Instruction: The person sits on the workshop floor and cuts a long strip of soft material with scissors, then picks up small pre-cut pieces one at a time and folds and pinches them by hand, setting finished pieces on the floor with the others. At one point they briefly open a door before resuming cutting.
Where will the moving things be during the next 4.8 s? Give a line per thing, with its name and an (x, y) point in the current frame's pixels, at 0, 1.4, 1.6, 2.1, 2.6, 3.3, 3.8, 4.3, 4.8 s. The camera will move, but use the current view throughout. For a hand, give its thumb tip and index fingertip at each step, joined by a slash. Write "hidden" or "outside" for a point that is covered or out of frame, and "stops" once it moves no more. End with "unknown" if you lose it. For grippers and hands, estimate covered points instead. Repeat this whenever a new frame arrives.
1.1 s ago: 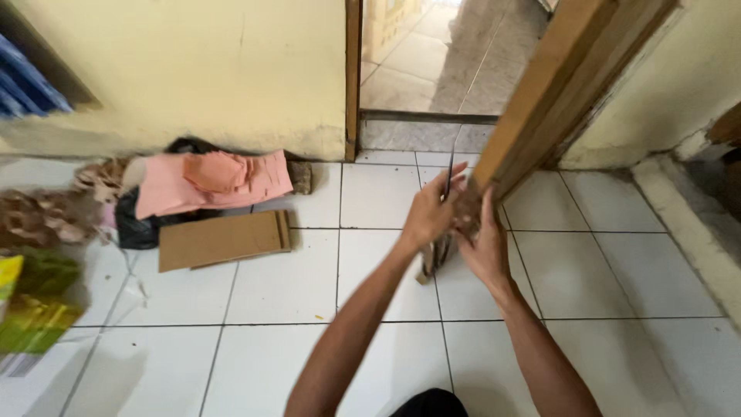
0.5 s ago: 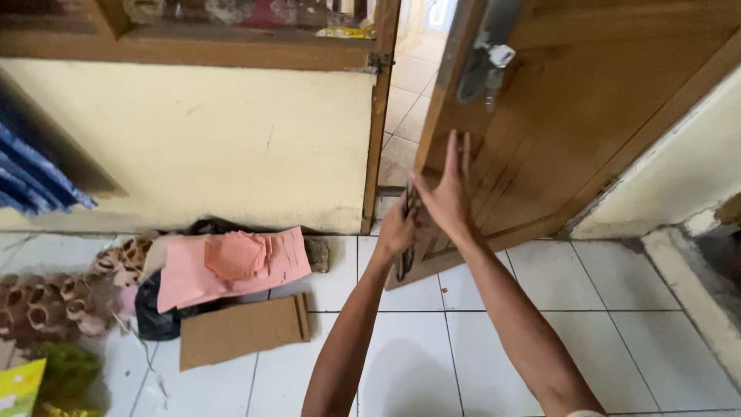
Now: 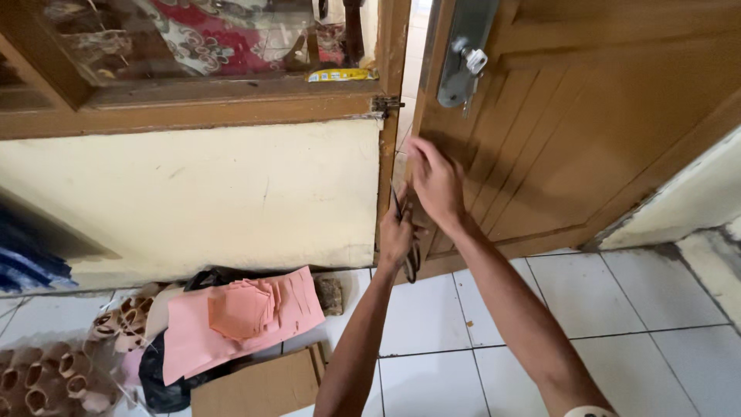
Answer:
brown wooden door: (562, 127) (534, 116) (521, 108) (524, 104) (563, 147) hidden hidden hidden hidden
large black scissors: (404, 232) hidden (416, 187) (399, 248) outside outside hidden hidden hidden
left hand: (408, 213)/(402, 184) (423, 199)/(411, 177) (416, 192)/(401, 160) (407, 209)/(401, 201) outside/(342, 411) outside unknown
right hand: (409, 152)/(413, 134) (385, 131)/(402, 93) (417, 66)/(470, 4) (434, 153)/(449, 117) (397, 348)/(390, 340) outside unknown

